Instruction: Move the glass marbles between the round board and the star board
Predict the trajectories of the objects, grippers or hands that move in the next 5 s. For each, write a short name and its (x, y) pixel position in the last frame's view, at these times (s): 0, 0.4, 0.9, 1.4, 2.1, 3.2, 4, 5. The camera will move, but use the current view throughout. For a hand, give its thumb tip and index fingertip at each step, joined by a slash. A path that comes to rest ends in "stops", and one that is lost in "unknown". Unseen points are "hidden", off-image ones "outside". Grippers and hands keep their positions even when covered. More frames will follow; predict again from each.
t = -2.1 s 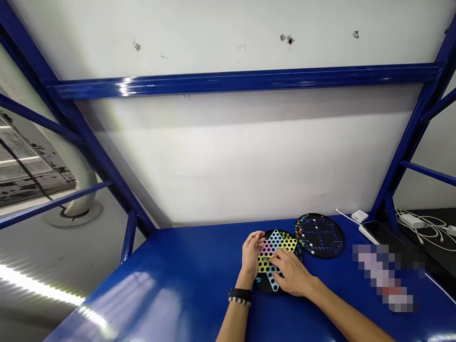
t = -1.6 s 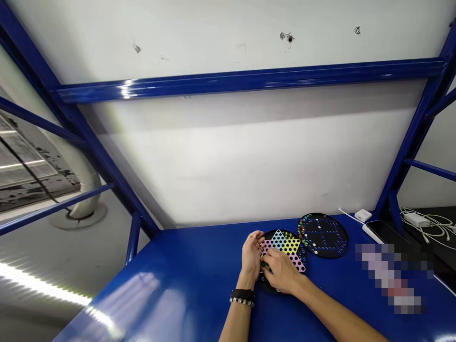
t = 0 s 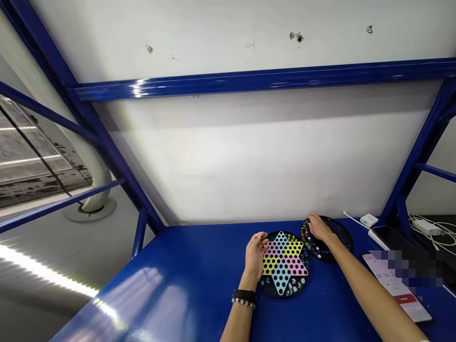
left hand: (260, 233)/(264, 234) (261, 233)/(264, 235) (262, 233)/(265, 235) (261, 233)/(264, 234) (260, 234)/(262, 234) (264, 242)/(264, 241) stops
right hand: (309, 223)/(306, 220) (309, 223)/(307, 223) (310, 220)/(309, 220) (280, 257)/(279, 257) (282, 276)/(279, 267) (320, 242)/(324, 244) (307, 239)/(307, 240) (319, 223)/(318, 231)

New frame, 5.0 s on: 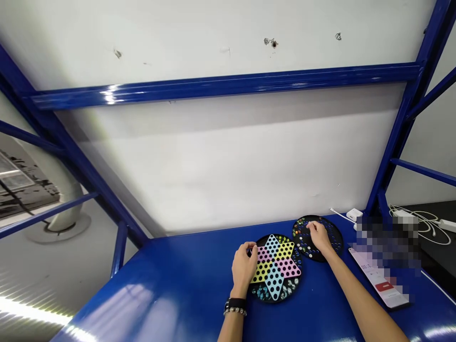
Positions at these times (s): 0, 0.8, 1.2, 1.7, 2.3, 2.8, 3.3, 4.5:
right hand: (308, 222)/(308, 229) (299, 218)/(300, 224) (296, 226)/(294, 227) (304, 216)/(304, 221) (324, 215)/(323, 218) (311, 215)/(315, 218) (303, 211)/(305, 218) (263, 240)/(263, 239)

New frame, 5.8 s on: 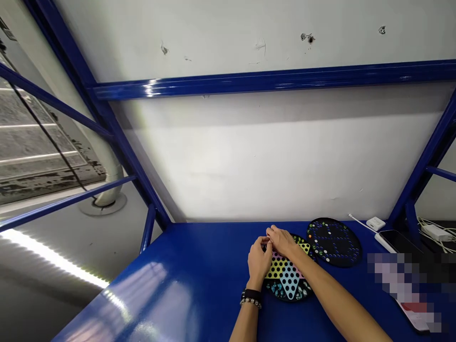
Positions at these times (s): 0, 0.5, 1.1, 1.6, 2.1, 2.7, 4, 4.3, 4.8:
right hand: (273, 238)/(270, 239) (272, 242)/(272, 244) (331, 227)/(335, 222) (323, 229)/(321, 221) (313, 228)/(310, 224) (312, 232)/(309, 234) (319, 218)/(319, 219) (323, 217)/(325, 225) (309, 237)/(313, 243)

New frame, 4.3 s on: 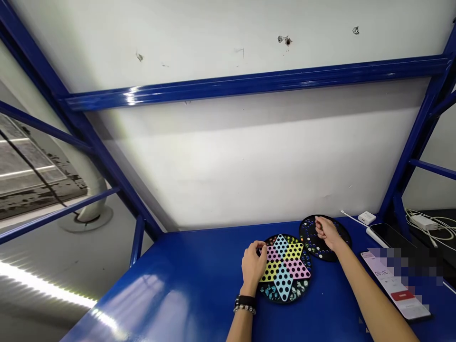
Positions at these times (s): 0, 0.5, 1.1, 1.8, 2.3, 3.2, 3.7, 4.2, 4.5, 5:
left hand: (264, 246)/(266, 247) (263, 246)/(266, 247) (263, 245)/(265, 247) (264, 245)/(266, 247) (263, 245)/(265, 247) (264, 245)/(266, 248) (264, 245)/(266, 247) (245, 240)/(250, 241) (246, 240)/(251, 240) (243, 240)/(247, 239)
right hand: (315, 216)/(318, 223) (303, 236)/(307, 243) (304, 238)/(306, 245) (301, 238)/(305, 249) (301, 235)/(309, 249) (302, 228)/(304, 237) (302, 236)/(304, 240) (260, 249)/(262, 250) (258, 258)/(258, 254) (257, 256)/(253, 253)

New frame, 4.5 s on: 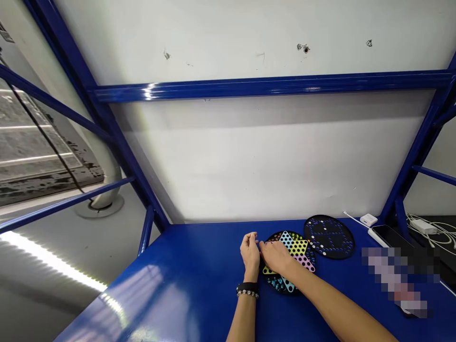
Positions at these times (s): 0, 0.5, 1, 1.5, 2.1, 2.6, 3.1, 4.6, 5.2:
round game board with a black side and a printed side: (329, 237) (329, 237) (329, 237) (329, 237) (329, 237) (329, 237) (329, 237) (328, 236) (321, 221)
left hand: (253, 234)/(257, 236) (250, 234)/(253, 234) (247, 234)/(250, 234) (243, 235)/(246, 235) (256, 233)/(259, 233) (263, 248)/(268, 238) (265, 244)/(268, 237) (254, 239)/(258, 234) (256, 238)/(260, 234)
right hand: (264, 253)/(263, 249) (263, 251)/(258, 248) (258, 251)/(255, 248) (255, 255)/(251, 248) (259, 263)/(259, 255) (317, 231)/(315, 225) (313, 243)/(306, 237) (313, 248)/(314, 246) (328, 233)/(326, 234)

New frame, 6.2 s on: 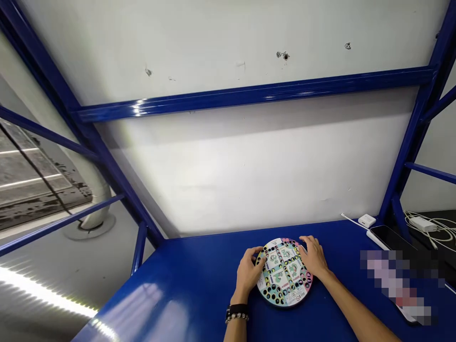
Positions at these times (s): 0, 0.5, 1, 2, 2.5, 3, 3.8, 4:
round game board with a black side and a printed side: (284, 272) (285, 272) (284, 273) (283, 269) (295, 243) (329, 240) stops
left hand: (263, 258)/(263, 249) (267, 256)/(267, 246) (265, 255)/(264, 248) (263, 250)/(260, 253) (258, 249)/(259, 251) (261, 254)/(261, 252) (262, 251)/(262, 253) (261, 250)/(262, 253)
right hand: (301, 246)/(298, 240) (293, 262)/(291, 242) (294, 259)/(292, 244) (300, 249)/(304, 251) (324, 231)/(329, 245) (322, 256)/(319, 258) unknown

